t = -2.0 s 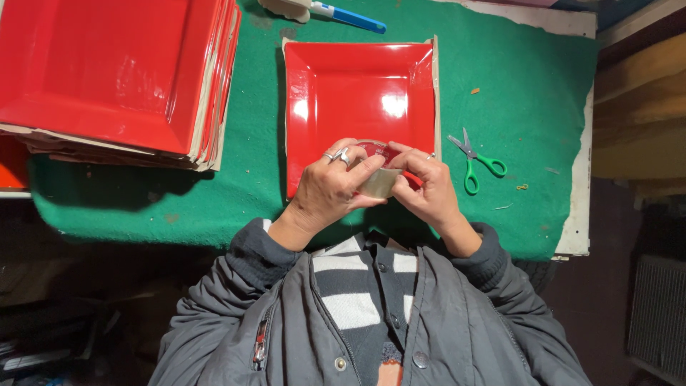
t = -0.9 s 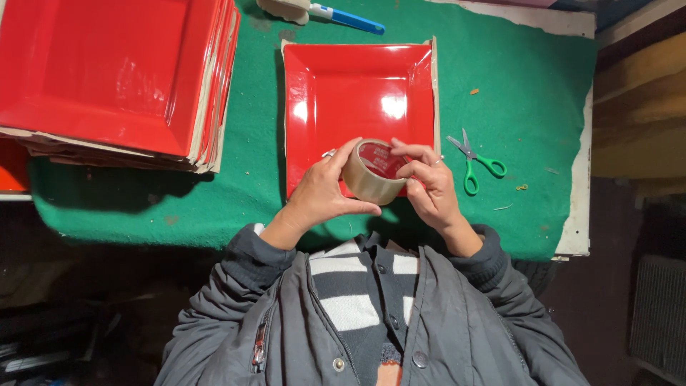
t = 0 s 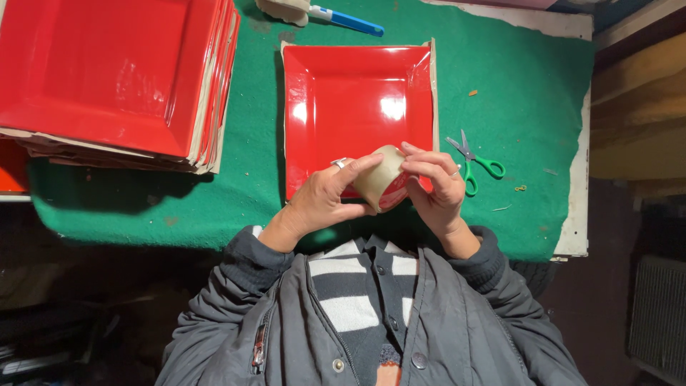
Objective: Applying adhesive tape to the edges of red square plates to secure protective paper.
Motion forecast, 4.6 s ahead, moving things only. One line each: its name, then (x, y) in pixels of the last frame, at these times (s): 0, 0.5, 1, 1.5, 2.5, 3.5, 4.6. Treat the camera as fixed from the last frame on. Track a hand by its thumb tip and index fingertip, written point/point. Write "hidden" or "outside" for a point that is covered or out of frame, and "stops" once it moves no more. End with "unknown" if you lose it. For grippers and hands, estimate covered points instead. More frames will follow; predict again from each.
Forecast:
roll of clear adhesive tape: (383, 178) (380, 166) (382, 166) (373, 159) (370, 158) (370, 160) (372, 163)
left hand: (369, 213)/(382, 157) (363, 198)/(372, 147) (360, 198)/(377, 158) (359, 191)/(361, 167) (356, 181)/(354, 177) (360, 186)/(352, 177) (372, 198)/(360, 176)
right hand: (408, 174)/(404, 165) (400, 179)/(396, 170) (383, 183)/(401, 135) (383, 178)/(395, 137) (379, 186)/(380, 160) (370, 194)/(388, 142) (392, 176)/(393, 148)

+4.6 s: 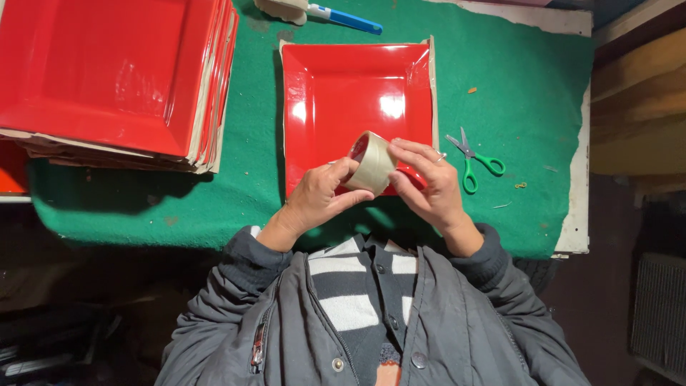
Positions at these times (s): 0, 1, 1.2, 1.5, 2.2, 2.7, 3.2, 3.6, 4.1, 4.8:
left hand: (372, 198)/(359, 176) (373, 204)/(360, 189) (374, 205)/(370, 192) (374, 207)/(372, 193) (377, 211)/(372, 199) (375, 208)/(372, 198) (376, 210)/(372, 200) (370, 211)/(370, 199) (355, 176)/(354, 166) (367, 171)/(363, 165)
right hand: (392, 175)/(392, 148) (393, 180)/(395, 153) (389, 183)/(382, 150) (390, 188)/(385, 165) (398, 185)/(392, 174) (394, 191)/(391, 176) (398, 189)/(393, 176) (397, 188)/(389, 173) (380, 184)/(388, 172) (373, 183)/(382, 169)

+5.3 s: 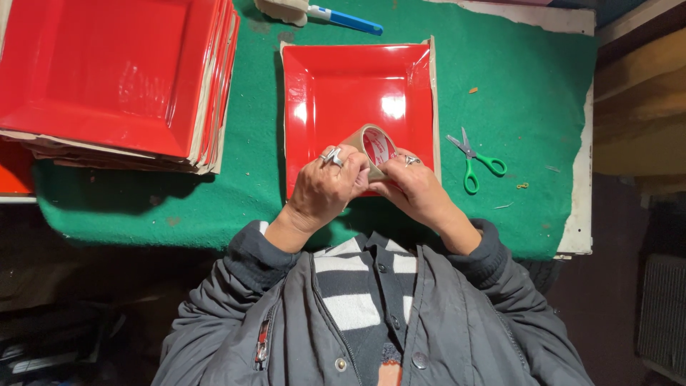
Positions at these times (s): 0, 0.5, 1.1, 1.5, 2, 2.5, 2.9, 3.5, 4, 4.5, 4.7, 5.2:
roll of clear adhesive tape: (368, 151) (369, 150) (372, 148) (378, 149) (374, 138) (386, 150) (401, 165) (395, 174) (392, 166) (389, 158) (388, 161) (396, 153)
green-handled scissors: (472, 157) (472, 157) (472, 157) (472, 157) (472, 157) (472, 157) (473, 160) (474, 174) (431, 163) (411, 166) (406, 170) (421, 169)
strip of clear tape: hidden hidden hidden hidden hidden hidden hidden hidden hidden hidden (360, 127) (324, 41)
left hand: (365, 169)/(359, 162) (365, 174)/(359, 167) (349, 181)/(356, 177) (357, 184)/(362, 182) (372, 160)/(380, 157) (407, 147)/(418, 138) (397, 120)/(415, 123) (404, 124)/(403, 135) (408, 140)/(415, 136) (357, 122)/(365, 115) (336, 119)/(338, 107) (362, 147)/(349, 107)
right hand: (373, 188)/(375, 173) (375, 186)/(381, 170) (374, 185)/(387, 170) (377, 180)/(387, 155) (373, 178)/(381, 161) (384, 169)/(387, 158) (471, 190)/(478, 168) (483, 189)/(492, 184) (437, 191)/(457, 159) (424, 188)/(430, 155) (417, 198)/(426, 161) (415, 203)/(424, 159)

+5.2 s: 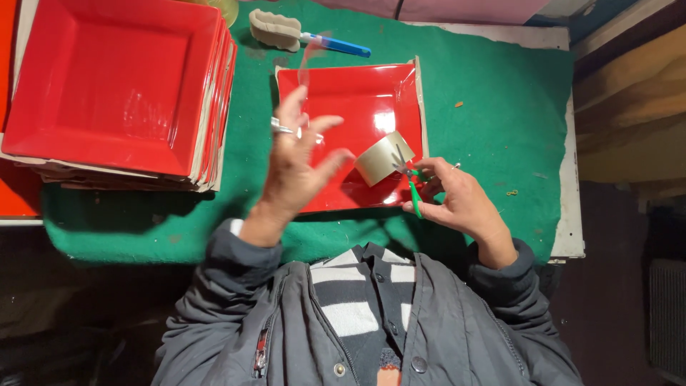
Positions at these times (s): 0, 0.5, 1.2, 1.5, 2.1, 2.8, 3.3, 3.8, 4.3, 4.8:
roll of clear adhesive tape: (384, 159) (380, 159) (368, 158) (369, 159) (393, 159) (500, 120) (516, 110) stops
green-handled scissors: (409, 175) (400, 184) (391, 182) (393, 184) (412, 191) (476, 124) (455, 144) (455, 134) stops
strip of clear tape: (312, 59) (337, 95) (330, 104) (337, 105) (358, 111) (369, 157) (372, 143) (391, 151) (407, 155) (480, 144)
left hand: (352, 155)/(338, 118) (378, 184)/(362, 156) (374, 186)/(360, 141) (380, 183)/(368, 139) (389, 194)/(375, 144) (349, 172)/(349, 160) (347, 181)/(347, 155) (350, 191)/(359, 163) (344, 188)/(353, 167) (362, 214)/(355, 164)
right hand: (406, 207)/(413, 165) (399, 219)/(402, 181) (393, 208)/(399, 175) (395, 212)/(396, 175) (404, 218)/(407, 183) (478, 145)/(499, 123) (471, 150)/(467, 155) (393, 172)/(380, 166) (424, 163)/(431, 159) (536, 156)/(539, 148)

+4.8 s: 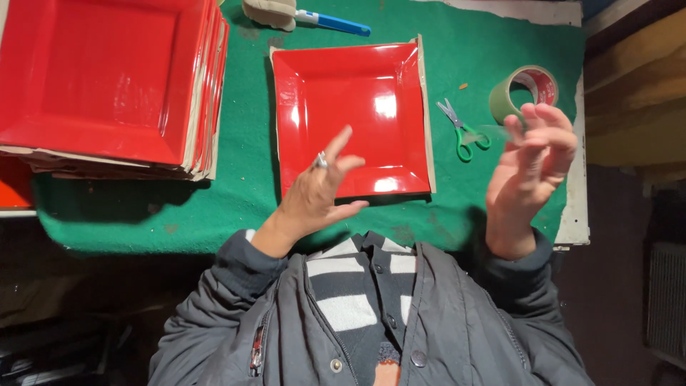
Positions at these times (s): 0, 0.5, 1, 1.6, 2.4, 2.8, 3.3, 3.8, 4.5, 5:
red square plate with paper backing: (350, 120) (352, 118) (357, 108) (355, 105) (354, 106) (353, 107) (350, 112) (343, 118) stops
strip of clear tape: (488, 134) (449, 115) (441, 218) (410, 162) (407, 165) (407, 162) (404, 171) (392, 178) hidden hidden
left hand: (362, 205)/(355, 153) (354, 183)/(361, 167) (353, 163)/(362, 146) (352, 153)/(363, 138) (406, 181)/(378, 142) (377, 150)/(372, 154) (371, 159)/(369, 163) (374, 165)/(371, 167) (372, 179)/(368, 177) (368, 186)/(372, 175)
right hand: (547, 148)/(551, 139) (404, 201)/(448, 134) (455, 228)/(466, 212) (415, 161)/(428, 157) (413, 159)/(450, 133) (416, 160)/(449, 134) (407, 172)/(430, 148) (390, 192)/(403, 165) (380, 185)/(405, 150) (394, 174)/(398, 165)

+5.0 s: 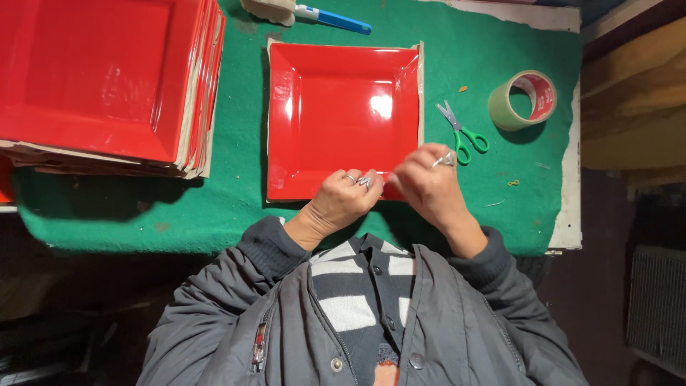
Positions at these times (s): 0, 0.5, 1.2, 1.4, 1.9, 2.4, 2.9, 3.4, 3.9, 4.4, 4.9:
red square plate with paper backing: (344, 122) (344, 120) (346, 124) (348, 131) (358, 116) (373, 135) (372, 153) (383, 150) (393, 135) (397, 138) (389, 140)
left hand: (369, 187)/(372, 176) (366, 206)/(361, 173) (285, 141)/(273, 132) (285, 145)/(273, 135) (286, 133)/(273, 116) (285, 121)/(276, 88) (300, 139)/(303, 124) (350, 146)/(360, 92) (388, 114)/(384, 111) (398, 116)/(384, 113) (385, 105)/(381, 102)
right hand: (394, 175)/(399, 166) (405, 182)/(425, 134) (419, 147)/(417, 136) (416, 165)/(414, 160) (433, 143)/(436, 124) (478, 135)/(500, 101) (474, 136)/(484, 121) (479, 136)/(504, 135) (452, 124)/(451, 99) (459, 129)/(464, 106) (465, 125)/(483, 108)

